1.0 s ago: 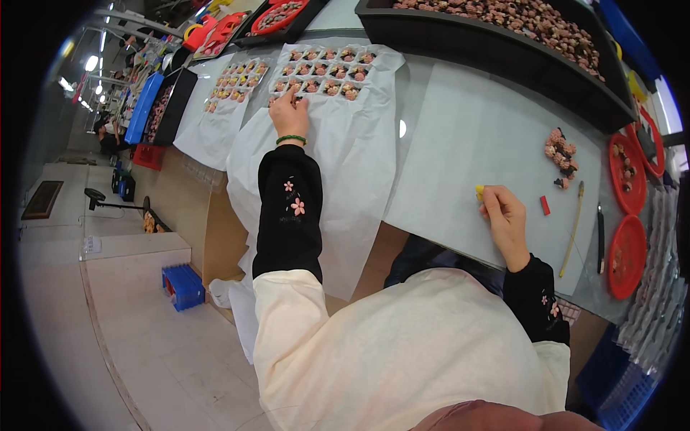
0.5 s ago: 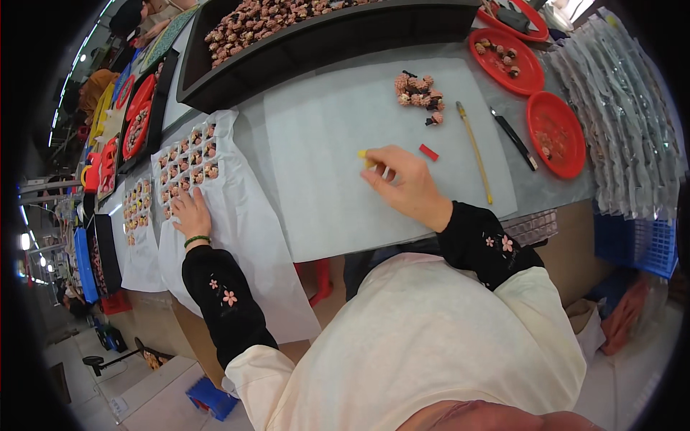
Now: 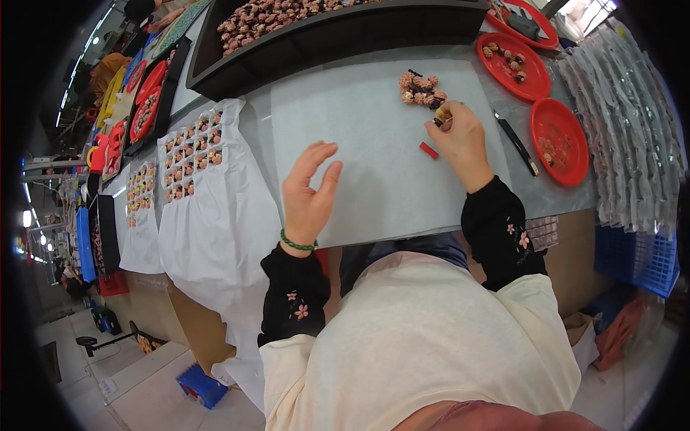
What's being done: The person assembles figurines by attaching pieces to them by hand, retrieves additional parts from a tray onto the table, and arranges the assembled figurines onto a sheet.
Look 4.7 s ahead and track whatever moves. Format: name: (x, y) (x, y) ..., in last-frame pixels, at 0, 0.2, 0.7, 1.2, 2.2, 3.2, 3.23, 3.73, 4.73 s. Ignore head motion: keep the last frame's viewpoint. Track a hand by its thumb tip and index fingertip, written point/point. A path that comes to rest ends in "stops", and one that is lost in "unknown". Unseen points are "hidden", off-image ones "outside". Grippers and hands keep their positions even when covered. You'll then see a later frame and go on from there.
small pink and black figurine: (442, 120) (384, 147) (369, 158) (364, 161) (346, 170) (238, 168) (235, 168) (193, 170) (209, 177)
small pink and black figurine: hidden hidden hidden (436, 101) (372, 160) (370, 161) (368, 163) (388, 167) (375, 174)
left hand: (338, 165)/(334, 149) (367, 160)/(370, 148) (358, 159)/(365, 143) (352, 156)/(364, 143) (363, 159)/(367, 155) (377, 169)/(371, 145) (378, 170)/(371, 146) (207, 164)/(193, 152) (304, 252)/(307, 229)
right hand: (426, 126)/(441, 114) (401, 138)/(394, 137) (379, 166)/(385, 142) (437, 104)/(440, 86) (380, 162)/(375, 152) (380, 157)/(378, 150) (381, 156)/(379, 151) (391, 150)/(384, 152) (378, 168)/(372, 167)

